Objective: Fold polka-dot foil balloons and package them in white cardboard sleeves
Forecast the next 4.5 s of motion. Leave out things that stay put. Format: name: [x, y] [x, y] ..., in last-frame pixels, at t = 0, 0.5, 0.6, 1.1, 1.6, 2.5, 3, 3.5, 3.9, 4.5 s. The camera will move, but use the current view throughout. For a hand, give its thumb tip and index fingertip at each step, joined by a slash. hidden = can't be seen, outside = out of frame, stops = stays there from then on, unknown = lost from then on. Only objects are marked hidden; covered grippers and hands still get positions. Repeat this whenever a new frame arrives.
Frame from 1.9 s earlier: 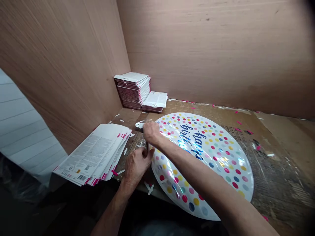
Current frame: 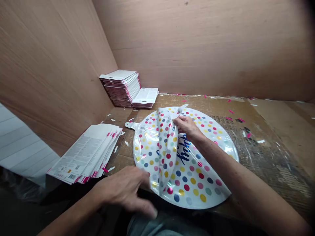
polka-dot foil birthday balloon: [180, 154] [188, 155] [191, 154] [198, 156] [219, 153] [195, 123] [200, 127] [194, 124] [192, 123] [196, 130]
left hand: [158, 215]/[140, 198] [199, 157]/[190, 139] [204, 159]/[193, 140] [181, 187]/[177, 190] [197, 157]/[183, 172] [173, 127]/[172, 133] [187, 135]/[180, 124] [181, 129]/[172, 122] [175, 131]/[173, 137] [183, 112]/[177, 110]
right hand: [172, 122]/[176, 125] [201, 135]/[205, 143] [201, 132]/[201, 133] [197, 140]/[197, 130] [228, 186]/[241, 170] [230, 131]/[230, 133] [225, 135]/[229, 125] [215, 137]/[206, 128] [215, 137]/[206, 128] [224, 147]/[211, 138]

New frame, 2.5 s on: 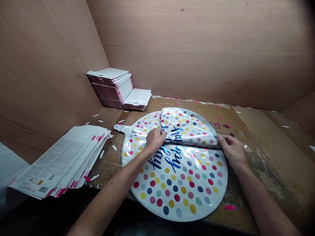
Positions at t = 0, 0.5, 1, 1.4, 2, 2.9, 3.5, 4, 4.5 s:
polka-dot foil birthday balloon: [186, 129] [190, 133] [184, 131] [182, 129] [185, 136] [162, 150] [156, 143] [159, 152] [163, 145]
left hand: [164, 132]/[163, 138] [178, 141]/[172, 129] [172, 134]/[163, 127] [166, 137]/[164, 142] [175, 117]/[169, 114] [145, 156]/[149, 151] [149, 149]/[147, 138] [142, 152]/[154, 151] [153, 141]/[149, 139]
right hand: [218, 138]/[217, 139] [214, 141]/[217, 132] [204, 143]/[196, 134] [204, 143]/[196, 134] [213, 153]/[201, 145] [177, 152]/[172, 155] [160, 145]/[162, 139] [171, 163]/[163, 161] [170, 136]/[174, 135]

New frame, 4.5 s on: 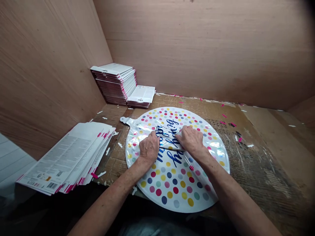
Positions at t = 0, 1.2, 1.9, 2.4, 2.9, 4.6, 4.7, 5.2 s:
polka-dot foil birthday balloon: [168, 142] [174, 174] [191, 190] [177, 170] [174, 161] hidden hidden hidden
white cardboard sleeve: [59, 159] [64, 157] [167, 149] [159, 136] [163, 126] [177, 146] [174, 146] [190, 174]
left hand: [158, 137]/[154, 136] [89, 142]/[87, 148] [164, 161]/[160, 158] [157, 152]/[156, 155] unknown
right hand: [175, 132]/[179, 132] [169, 155]/[175, 161] [184, 168]/[190, 174] [176, 150]/[179, 148] [180, 145]/[181, 141] unknown

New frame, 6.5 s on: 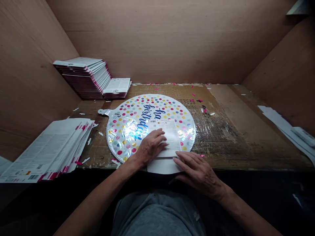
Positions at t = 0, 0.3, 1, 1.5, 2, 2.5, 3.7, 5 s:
white cardboard sleeve: [164, 144] [162, 142] [160, 136] [132, 111] [100, 78] [108, 80] stops
polka-dot foil birthday balloon: [150, 127] [150, 127] [150, 127] [150, 127] [150, 127] [150, 127] [150, 127] [159, 133]
left hand: [168, 146]/[168, 144] [161, 177]/[161, 164] [157, 146]/[152, 144] [133, 125]/[133, 127] [104, 92]/[105, 97] [105, 88]/[103, 90] unknown
right hand: [180, 174]/[176, 162] [176, 168]/[172, 162] [175, 156]/[169, 150] [138, 132]/[139, 134] [127, 139]/[127, 142] [128, 143]/[127, 147] [119, 100]/[120, 98] [116, 118]/[118, 121]

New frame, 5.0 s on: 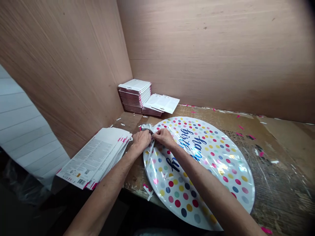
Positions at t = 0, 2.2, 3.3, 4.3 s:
polka-dot foil birthday balloon: [197, 164] [186, 137] [206, 164] [197, 170]
left hand: [150, 134]/[149, 135] [147, 88]/[137, 84] [169, 113]/[165, 117] [197, 190]/[187, 196]

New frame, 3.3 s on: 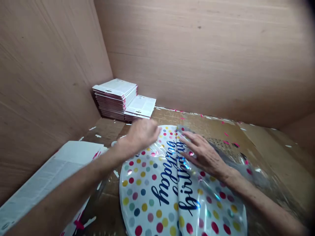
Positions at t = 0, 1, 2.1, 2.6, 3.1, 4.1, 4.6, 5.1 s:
polka-dot foil birthday balloon: [197, 180] [188, 187] [192, 184] [175, 184] [177, 184] [179, 181] [181, 179] [182, 182]
left hand: [157, 126]/[152, 130] [195, 232]/outside [207, 191]/[192, 166] unknown
right hand: [181, 153]/[177, 141] [213, 172]/[198, 162] [205, 147]/[208, 147] [169, 170]/[166, 148] outside/[221, 225] [176, 127]/[174, 127] [179, 122]/[180, 122] [176, 130]/[173, 122]

